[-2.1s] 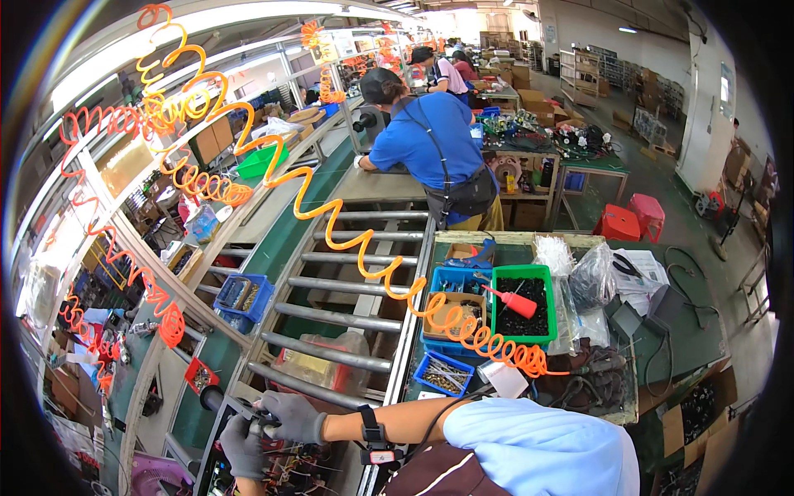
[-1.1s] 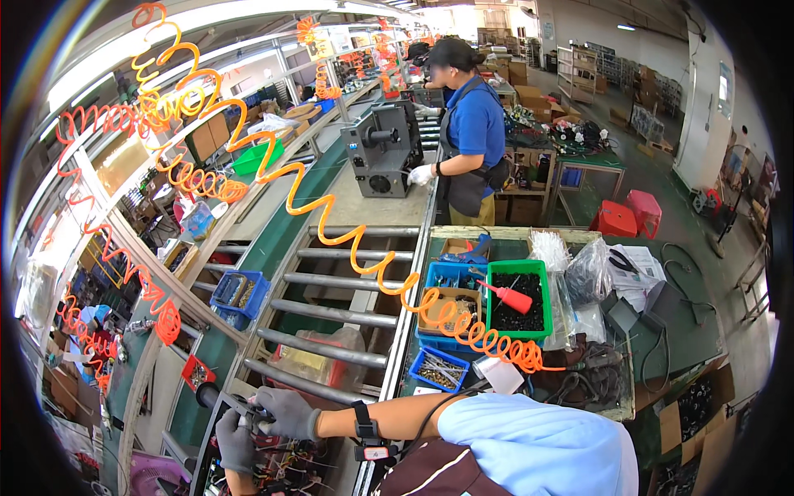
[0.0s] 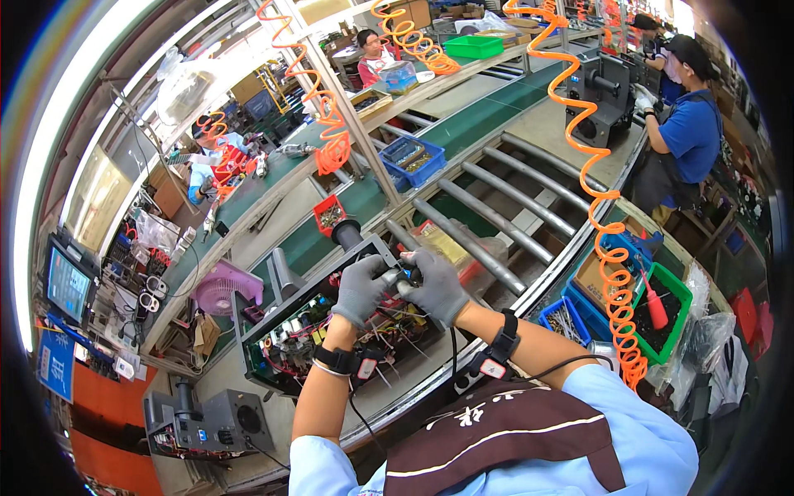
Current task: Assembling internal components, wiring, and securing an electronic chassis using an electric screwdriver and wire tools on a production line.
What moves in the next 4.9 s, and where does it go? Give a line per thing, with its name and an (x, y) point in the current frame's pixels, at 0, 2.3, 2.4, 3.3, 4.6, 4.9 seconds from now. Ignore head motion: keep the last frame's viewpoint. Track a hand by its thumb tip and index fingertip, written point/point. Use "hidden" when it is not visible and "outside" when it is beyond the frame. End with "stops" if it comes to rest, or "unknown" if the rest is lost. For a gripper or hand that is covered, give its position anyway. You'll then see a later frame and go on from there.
left hand: (393, 275)/(388, 270) (374, 283)/(382, 272) (373, 282)/(382, 270) (375, 245)/(377, 236) (386, 272)/(362, 235) (385, 277)/(354, 229)
right hand: (405, 284)/(408, 258) (393, 282)/(398, 260) (393, 282)/(398, 260) (402, 279)/(406, 258) (398, 284)/(403, 260) (387, 285)/(392, 265)

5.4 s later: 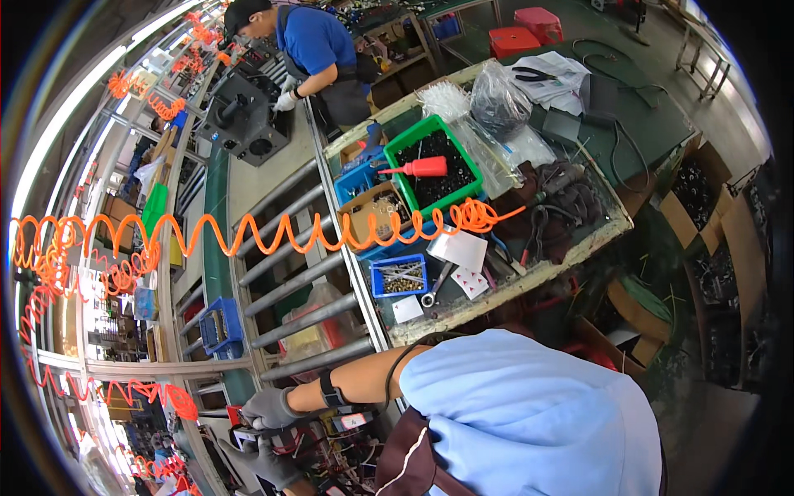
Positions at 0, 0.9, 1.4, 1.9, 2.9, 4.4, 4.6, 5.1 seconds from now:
open electronic chassis: (320, 456) (320, 456) (320, 456) (320, 456) (320, 456) (304, 483) (308, 475) (305, 469)
blue-handled pliers: (502, 252) (502, 252) (502, 252) (502, 252) (495, 240) (311, 462) (295, 450) (293, 447)
left hand: (265, 436)/(221, 436) (263, 435)/(255, 434) (263, 430)/(225, 435) (283, 440)/(249, 443) (413, 456)/(389, 438) outside outside outside
right hand: (260, 426)/(258, 423) (566, 224)/(571, 226) (564, 217)/(567, 226) (561, 232)/(568, 233) (495, 251)/(506, 238) (316, 485)/(308, 465) (284, 461)/(289, 457) (281, 458)/(287, 458)

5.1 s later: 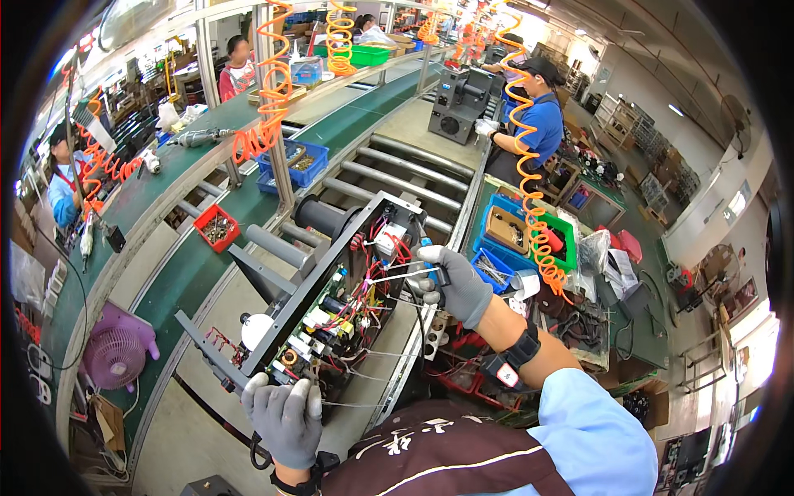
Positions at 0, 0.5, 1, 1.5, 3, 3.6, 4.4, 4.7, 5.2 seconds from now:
open electronic chassis: (325, 304) (330, 300) (327, 301) (329, 304) (358, 303) (403, 279) stops
blue-handled pliers: (431, 258) (421, 266) (423, 266) (408, 244) (557, 313) (549, 314) stops
left hand: (316, 387)/(306, 384) (313, 392)/(305, 388) (309, 393)/(305, 393) (313, 393)/(307, 392) (272, 386)/(267, 386) (247, 374)/(237, 375) (310, 348)/(281, 349) (488, 300)/(479, 290) (529, 249)/(529, 243)
right hand: (424, 250)/(419, 258) (418, 263)/(411, 260) (419, 255)/(412, 258) (397, 245)/(398, 255) (549, 312)/(557, 313) (571, 337)/(567, 345) (603, 300)/(610, 298) (598, 302)/(602, 302) (595, 304)/(598, 305)

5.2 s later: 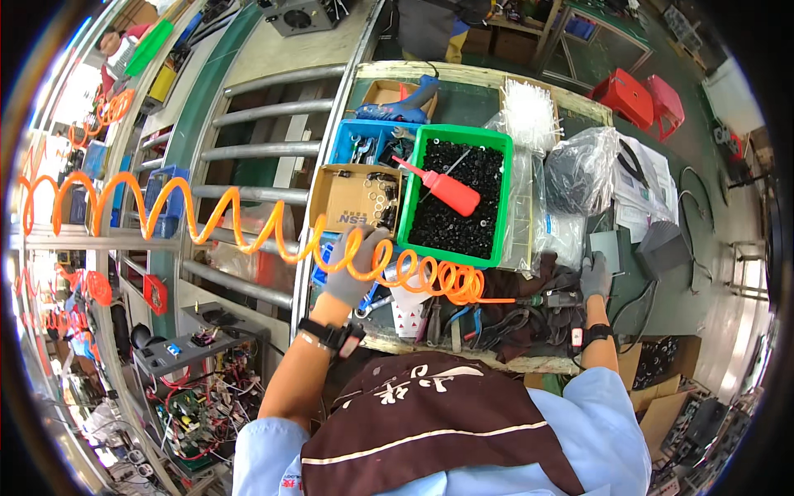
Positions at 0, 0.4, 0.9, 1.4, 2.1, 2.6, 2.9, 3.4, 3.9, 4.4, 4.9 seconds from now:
power screwdriver with orange coiled hose: (558, 299) (558, 299) (558, 299) (538, 293) (564, 294) (610, 314) (597, 302) (586, 298) (565, 294) (482, 310) (460, 315)
left hand: (382, 248)/(380, 235) (426, 238)/(426, 225) (436, 233)/(434, 228) (411, 236)/(409, 230) (427, 227)/(424, 220) (402, 224)/(406, 215) (342, 283)/(338, 277) (360, 289)/(350, 281) (352, 286)/(351, 280) (360, 290)/(356, 282) (361, 285)/(355, 280)
right hand: (587, 260)/(594, 258) (585, 259)/(593, 256) (598, 264)/(604, 255) (555, 271)/(563, 263) (570, 289)/(575, 295) (619, 315)/(610, 306) (615, 290)/(597, 293) (596, 299)/(580, 299) (569, 325)/(558, 305) (481, 357)/(470, 314) (465, 356)/(454, 315)

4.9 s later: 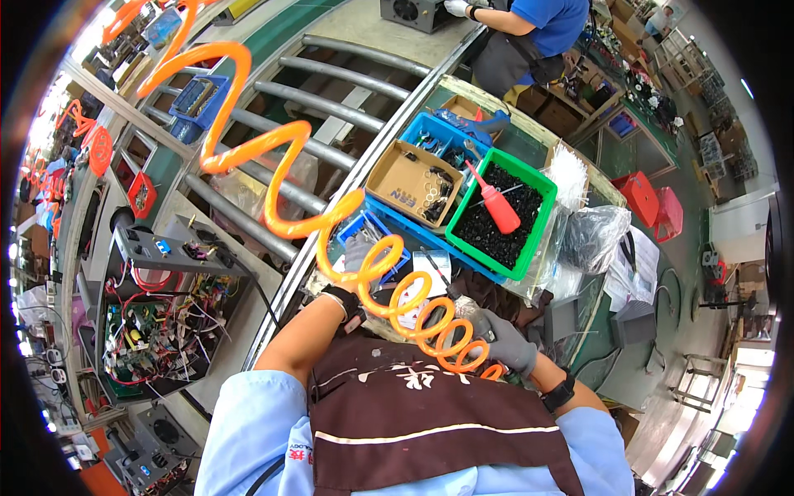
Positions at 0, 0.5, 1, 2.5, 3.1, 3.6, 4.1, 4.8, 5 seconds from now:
power screwdriver with orange coiled hose: (471, 316) (456, 326) (459, 325) (551, 361) (496, 352) (322, 415) (270, 455) (233, 452) (232, 450)
gray metal cover plate: (562, 317) (562, 317) (562, 317) (563, 316) (355, 286) (169, 445) (55, 354) (87, 336) (92, 343)
left hand: (379, 262)/(374, 256) (377, 242)/(388, 248) (420, 246)/(428, 252) (545, 312)/(538, 299) (339, 318)/(351, 299) (166, 445)/(170, 430) (49, 355)/(45, 347) (88, 321)/(90, 315) (93, 338)/(93, 322)
right hand: (474, 351)/(468, 314) (471, 362)/(455, 323) (471, 370)/(466, 324) (557, 386)/(568, 356) (485, 410)/(482, 357) (302, 439)/(294, 426) (240, 488)/(232, 464) (195, 487)/(191, 447) (189, 481)/(189, 440)

